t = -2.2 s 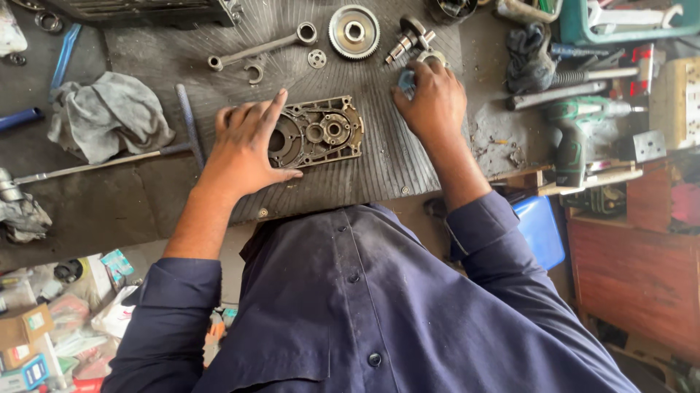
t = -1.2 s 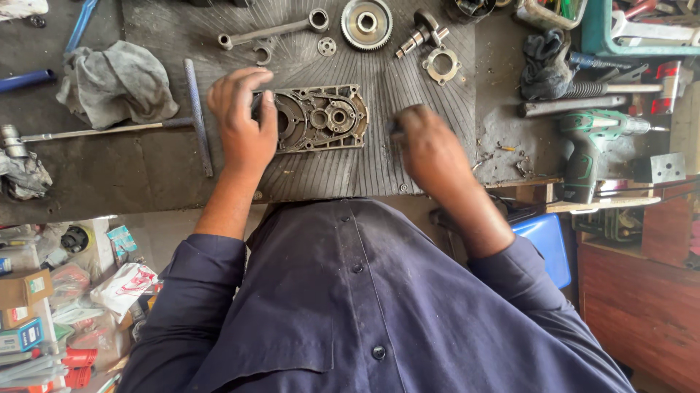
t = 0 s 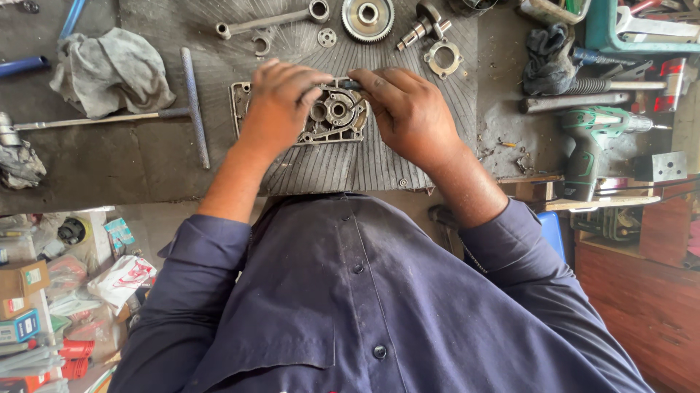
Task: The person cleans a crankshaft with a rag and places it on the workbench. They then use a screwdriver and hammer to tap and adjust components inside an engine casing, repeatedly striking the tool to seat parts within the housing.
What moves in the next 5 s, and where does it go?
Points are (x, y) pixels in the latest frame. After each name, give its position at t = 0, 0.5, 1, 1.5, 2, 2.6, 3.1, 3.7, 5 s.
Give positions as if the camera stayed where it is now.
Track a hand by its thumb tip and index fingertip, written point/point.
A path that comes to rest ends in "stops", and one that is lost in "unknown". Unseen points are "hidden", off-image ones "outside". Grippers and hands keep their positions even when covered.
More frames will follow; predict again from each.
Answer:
blue T-handle screwdriver: (346, 84) (336, 82) (354, 91) (358, 92) (361, 88) (359, 87) (358, 85) (362, 83) hidden
red-headed mallet: (631, 85) (631, 85) (631, 85) (633, 84) (651, 85) (516, 79) (420, 79) (459, 63) (394, 112)
left hand: (322, 94)/(325, 80) (350, 111)/(345, 94) (349, 107)/(359, 100) (349, 106)/(365, 94) (351, 102)/(365, 98) (346, 105)/(361, 100) (350, 101)/(364, 98) (347, 104)/(362, 99) (351, 107)/(364, 108)
right hand: (365, 98)/(351, 72) (357, 94)/(341, 65) (531, 74)/(553, 50) (644, 60)/(672, 85) outside/(687, 68) (506, 99)/(515, 98) (449, 111)/(446, 63) (453, 103)/(451, 59) (440, 149)/(423, 108)

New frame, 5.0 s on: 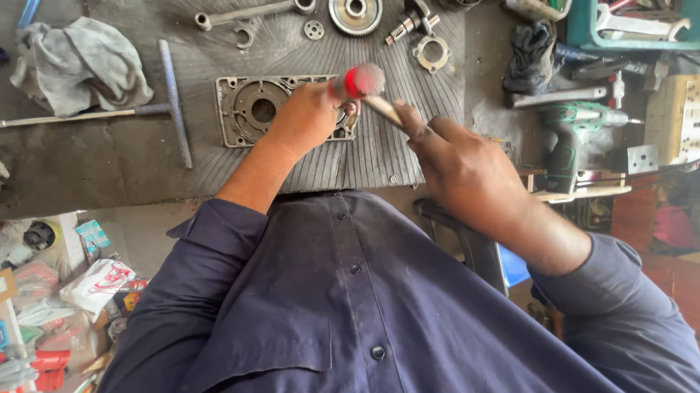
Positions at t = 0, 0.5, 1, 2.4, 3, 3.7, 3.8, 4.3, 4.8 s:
blue T-handle screwdriver: hidden (351, 89) (351, 89) (370, 93) (384, 87) (384, 88) (386, 82) (365, 83) (381, 91)
red-headed mallet: (388, 109) (541, 63) (444, 131) stops
left hand: (338, 102)/(351, 103) (304, 107)/(302, 84) (301, 154)/(273, 78) (307, 153)/(282, 82) (317, 148)/(293, 80) (313, 145)/(288, 80) stops
right hand: (432, 145)/(415, 105) (538, 105)/(555, 70) (383, 115)/(386, 87) (393, 109)/(402, 81) (397, 98)/(395, 91) (392, 78)/(397, 76) (382, 64)/(379, 83) (364, 84)/(358, 57) (356, 81)/(370, 98)

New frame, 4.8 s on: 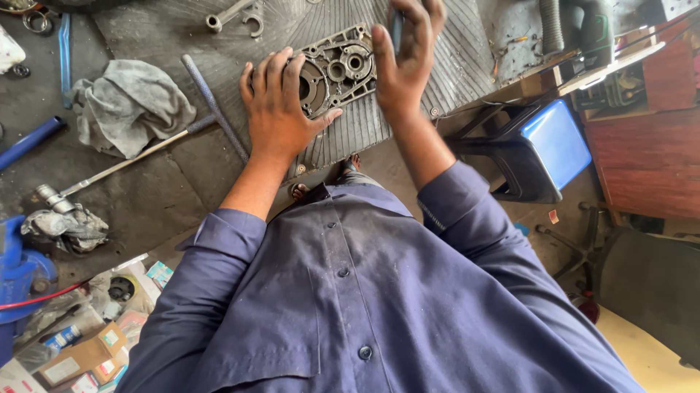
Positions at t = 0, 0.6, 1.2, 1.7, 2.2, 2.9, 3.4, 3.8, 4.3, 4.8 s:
blue T-handle screwdriver: (396, 29) (392, 25) (388, 20) (401, 27) (397, 33) (392, 41) (396, 36) (378, 37) (380, 35) (367, 33)
right hand: (370, 28)/(387, 42) (386, 44)/(379, 38) (374, 20)/(378, 15) (383, 38)/(384, 37) unknown

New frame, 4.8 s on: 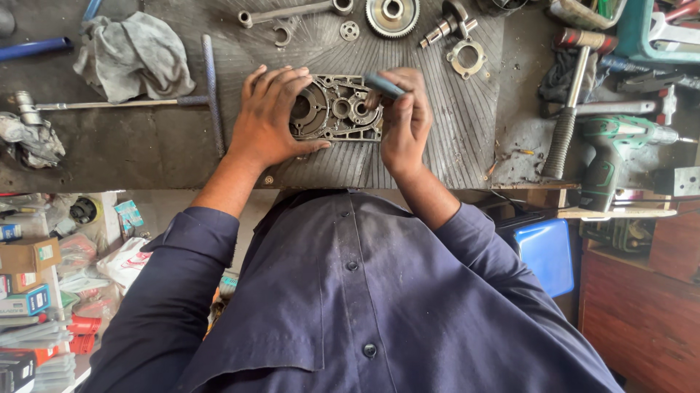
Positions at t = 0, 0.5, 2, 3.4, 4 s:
blue T-handle screwdriver: (384, 85) (391, 91) (394, 80) (415, 86) (410, 88)
left hand: (328, 148)/(307, 77) (328, 148)/(307, 76) (329, 146)/(308, 75) (339, 145)/(321, 80) (342, 141)/(326, 80)
right hand: (403, 97)/(384, 82) (412, 83)/(388, 84) (400, 98)/(391, 97) (400, 99)/(413, 77) (415, 95)/(416, 83)

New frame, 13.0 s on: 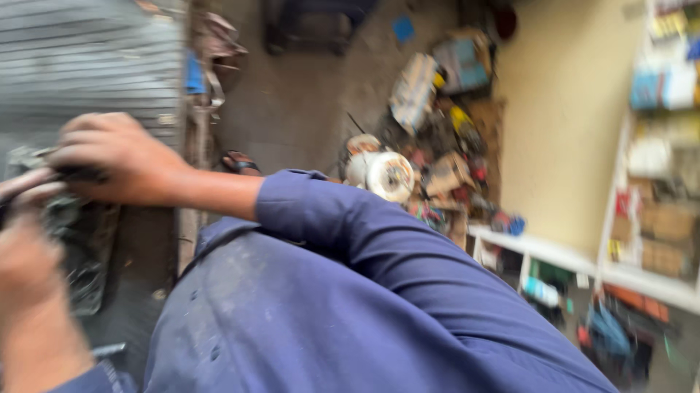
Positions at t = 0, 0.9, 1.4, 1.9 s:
blue T-handle screwdriver: hidden (32, 225) (21, 342) outside
left hand: (34, 196)/(40, 177) (24, 208)/(37, 188) (11, 321)/(37, 289) outside
right hand: (57, 189)/(35, 158) (86, 172)/(69, 164) (61, 224)/(32, 231) (74, 201)/(4, 190)

